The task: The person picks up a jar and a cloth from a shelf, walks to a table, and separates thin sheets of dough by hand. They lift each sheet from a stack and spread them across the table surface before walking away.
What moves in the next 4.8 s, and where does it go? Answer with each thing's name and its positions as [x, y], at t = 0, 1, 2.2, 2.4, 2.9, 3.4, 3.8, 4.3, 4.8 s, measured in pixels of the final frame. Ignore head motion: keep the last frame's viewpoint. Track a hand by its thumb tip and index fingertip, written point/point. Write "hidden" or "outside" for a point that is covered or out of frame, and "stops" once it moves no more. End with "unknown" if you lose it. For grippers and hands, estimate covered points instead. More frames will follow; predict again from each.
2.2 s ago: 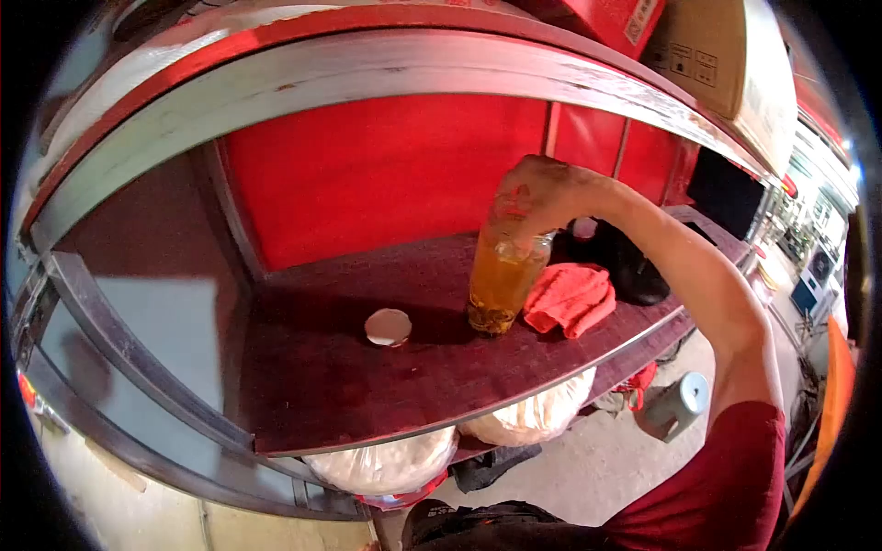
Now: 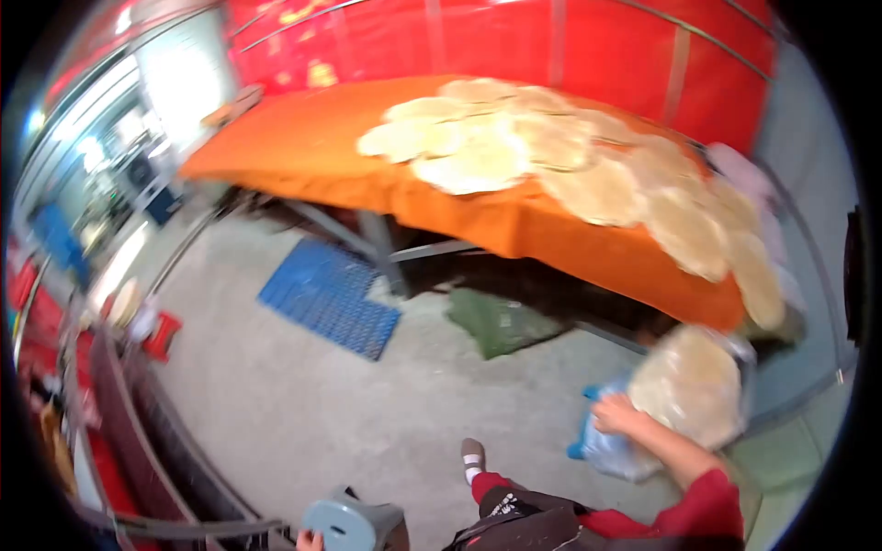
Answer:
thin round dough sheet: hidden hidden hidden hidden [353, 122] [346, 115] [337, 96] stops
thin round dough sheet: hidden hidden [396, 129] [398, 130] [403, 140] [415, 61] [387, 119] [392, 121] [398, 121]
left hand: [321, 521]/[315, 517] [270, 326]/[270, 333] [357, 124]/[370, 126] [357, 125]/[370, 127] [360, 136]/[368, 137] [340, 117]/[348, 116] [358, 108]/[369, 110] [359, 105]/[373, 106] [364, 114]/[373, 111]
right hand: [598, 422]/[602, 417] [334, 198]/[336, 194] [361, 135]/[373, 129] [362, 134]/[376, 136] [377, 140]/[381, 139] [424, 39]/[428, 34] [358, 114]/[362, 112] [356, 115]/[373, 118] [362, 116]/[370, 113]

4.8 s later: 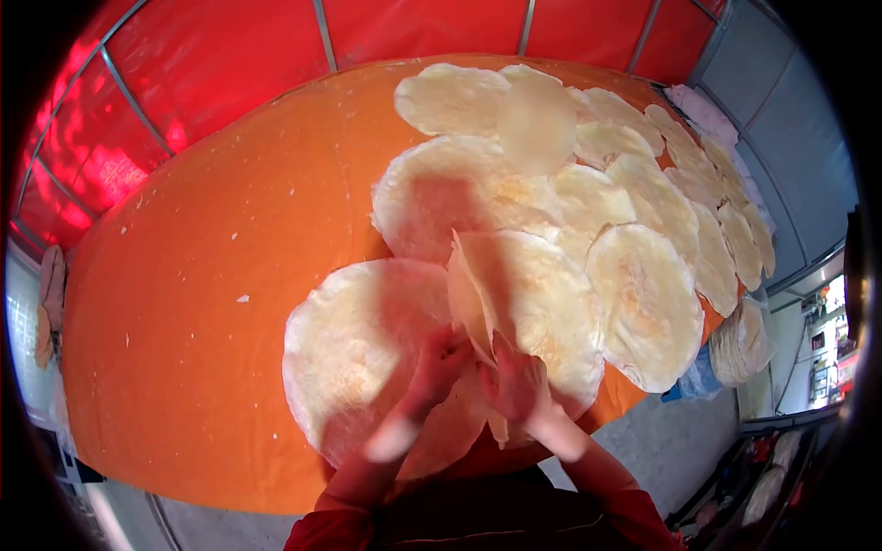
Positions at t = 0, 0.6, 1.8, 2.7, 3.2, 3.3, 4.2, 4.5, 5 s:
thin round dough sheet: [471, 310] [336, 234] [284, 290] stops
thin round dough sheet: [537, 310] [582, 105] [356, 158] stops
thin round dough sheet: hidden hidden hidden [473, 318] [515, 258] [515, 258] hidden hidden hidden
thin round dough sheet: hidden hidden hidden hidden [435, 326] [436, 325] [424, 297] [423, 299] [417, 278]
thin round dough sheet: [466, 193] hidden [500, 204] [652, 217] [500, 301] [501, 300] [645, 253] [534, 18] [293, 184]
left hand: [471, 350]/[477, 322] [240, 271]/[237, 240] [334, 332]/[318, 303] [392, 338]/[390, 320] [408, 340]/[410, 306] [411, 342]/[412, 307] [343, 299]/[347, 295] [360, 333]/[356, 328] [378, 362]/[373, 330]
right hand: [486, 368]/[493, 344] [658, 16]/outside [523, 265]/[502, 232] [727, 172]/[724, 159] [475, 303]/[465, 290] [470, 311]/[463, 297] [720, 173]/[712, 171] [451, 63]/[445, 61] [431, 160]/[432, 160]

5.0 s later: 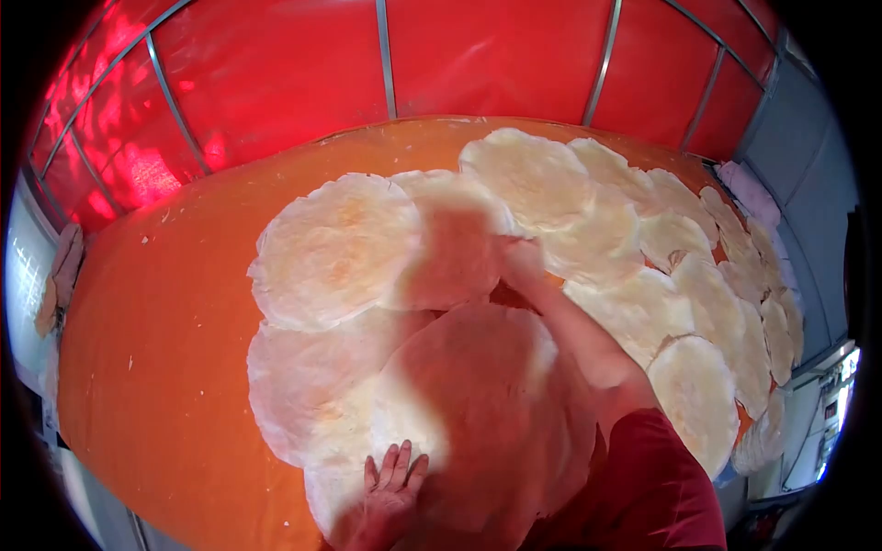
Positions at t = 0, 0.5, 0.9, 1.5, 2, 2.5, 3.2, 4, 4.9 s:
thin round dough sheet: [526, 179] [527, 170] [608, 337] [637, 372] [633, 373] [662, 360] [455, 170] [457, 179] [457, 179]
thin round dough sheet: hidden hidden hidden hidden hidden [550, 397] [573, 400] [559, 405] [449, 348]
thin round dough sheet: hidden hidden hidden hidden hidden hidden hidden [732, 362] [554, 363]
left hand: [421, 486]/[421, 456] [429, 473]/[425, 454] [538, 354]/[554, 346] [616, 379]/[601, 355] [594, 378]/[596, 370] [490, 421]/[489, 414] [494, 429]/[498, 406] [495, 402]/[493, 383] [514, 413]/[510, 388]
right hand: [502, 255]/[504, 254] [553, 203]/[555, 206] [668, 390]/[651, 368] [617, 421]/[620, 367] [625, 403]/[612, 385] [737, 347]/[731, 346] [507, 278]/[497, 242] [803, 286]/[796, 286] [553, 445]/[543, 414]

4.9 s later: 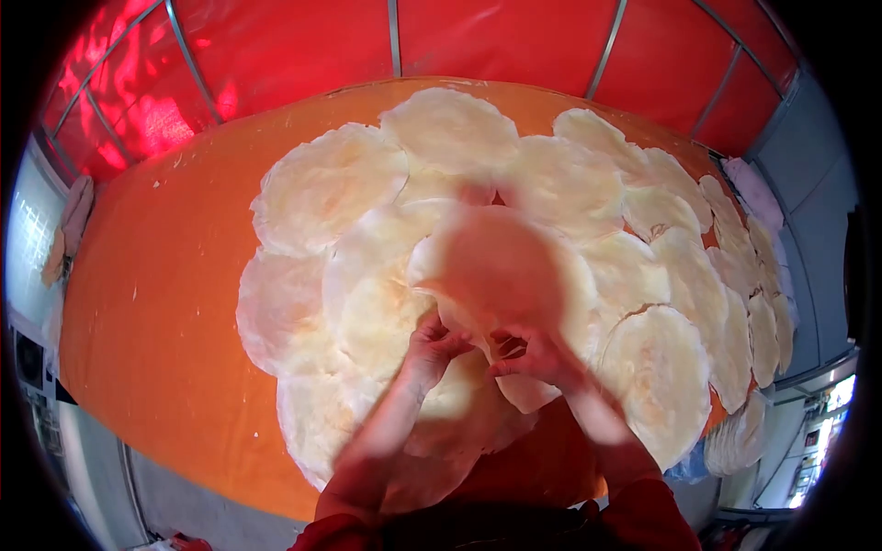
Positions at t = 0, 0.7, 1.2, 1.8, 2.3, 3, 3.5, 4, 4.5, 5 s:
thin round dough sheet: hidden [348, 371] [302, 383] [251, 420] stops
thin round dough sheet: hidden hidden hidden hidden [345, 443] [394, 466] [416, 474] stops
thin round dough sheet: [503, 289] [593, 319] [478, 340] [458, 393] [471, 391] [728, 357] [507, 385] [331, 218] [310, 280] [310, 280]
thin round dough sheet: [657, 379] [657, 379] [657, 379] [657, 379] [657, 379] [657, 379] [657, 379] [657, 379] [657, 379] [674, 432]
left hand: [462, 332]/[461, 309] [239, 377]/[244, 365] [221, 414]/[203, 395] [377, 471]/[370, 437] [365, 468]/[359, 444] [310, 482]/[285, 441] [360, 544]/[377, 537] [350, 525]/[352, 513] [360, 534]/[360, 523] [596, 487]/[595, 458]
right hand: [495, 368]/[490, 338] [681, 218]/[667, 218] [451, 493]/[437, 478] [384, 462]/[404, 427] [421, 443]/[415, 444] [810, 314]/[804, 308] [541, 402]/[539, 405] [248, 336]/[255, 323] [589, 427]/[597, 406] [654, 468]/[659, 462]

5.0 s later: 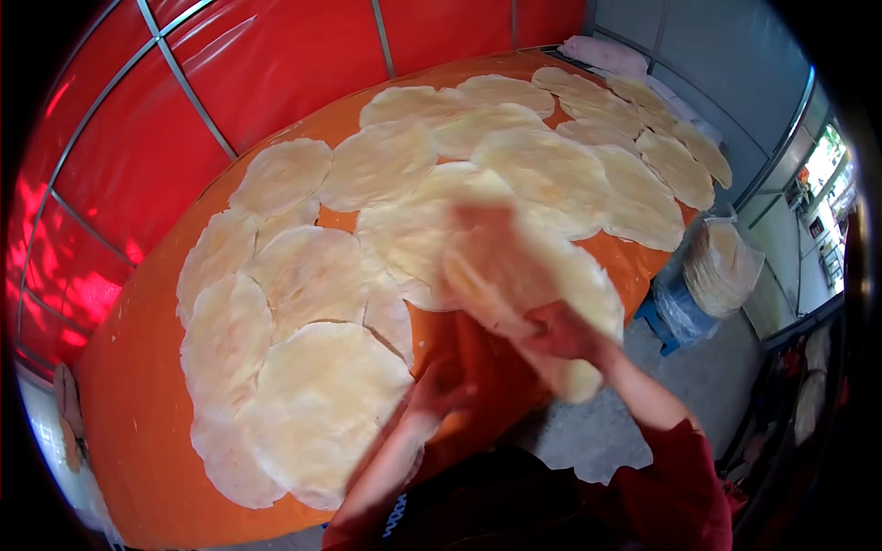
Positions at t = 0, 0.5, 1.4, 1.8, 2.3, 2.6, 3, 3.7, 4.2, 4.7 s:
thin round dough sheet: hidden [459, 348] [374, 354] [467, 386] stops
thin round dough sheet: hidden hidden hidden hidden [462, 358] [429, 314] [333, 304] [301, 319] stops
thin round dough sheet: [531, 300] [535, 318] [505, 322] [498, 316] [501, 321] [564, 258] [492, 162] [396, 271] [420, 261] [436, 250]
left hand: [468, 390]/[460, 364] [473, 369]/[467, 339] [421, 367]/[407, 341] [420, 357]/[424, 351] [421, 309]/[452, 301] [369, 281]/[364, 249] [251, 311]/[255, 301] [356, 306]/[354, 302] [366, 286]/[365, 278] [416, 285]/[381, 256]
right hand: [530, 346]/[536, 337] [520, 352]/[509, 350] [441, 323]/[446, 321] [566, 275]/[547, 266] [499, 307]/[489, 307] [630, 214]/[612, 207] [543, 51]/[531, 51] [365, 310]/[366, 318] [392, 283]/[381, 292] [412, 275]/[418, 274]

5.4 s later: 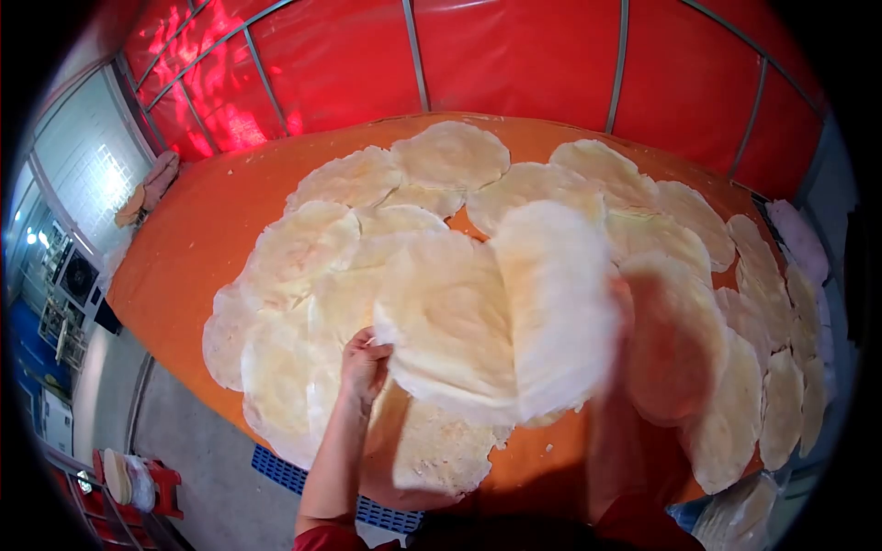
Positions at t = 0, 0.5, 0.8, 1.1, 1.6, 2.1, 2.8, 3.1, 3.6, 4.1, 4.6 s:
thin round dough sheet: [444, 324] [456, 351] [456, 351] [456, 351] [456, 351] [456, 351] hidden hidden hidden hidden hidden
thin round dough sheet: [558, 303] [673, 149] [463, 199] [470, 226] stops
thin round dough sheet: hidden hidden hidden hidden hidden [608, 396] [529, 432] [529, 432] [529, 432] [529, 432] hidden
thin round dough sheet: hidden hidden hidden hidden hidden hidden hidden hidden [650, 440] [638, 430] [599, 470]
thin round dough sheet: [531, 190] [531, 190] [531, 190] [531, 190] [596, 246] [652, 381] [791, 366] [663, 423] [669, 418] [751, 403] [634, 313]
left hand: [391, 350]/[388, 332] [375, 371]/[352, 344] [351, 395]/[331, 370] [357, 398]/[346, 384] [553, 373]/[553, 361] [588, 415]/[591, 402] [403, 401]/[382, 389] [617, 440]/[613, 431] [619, 448]/[621, 436] [546, 442]/[547, 439] [422, 436]/[396, 426]
right hand: [580, 311]/[573, 308] [598, 117]/[591, 113] [521, 212]/[521, 210] [573, 242]/[569, 234] [653, 256]/[655, 258] [682, 392]/[668, 381] [797, 309]/[788, 301] [624, 456]/[612, 449] [630, 453]/[636, 440] [795, 358]/[789, 352] [647, 338]/[633, 318]

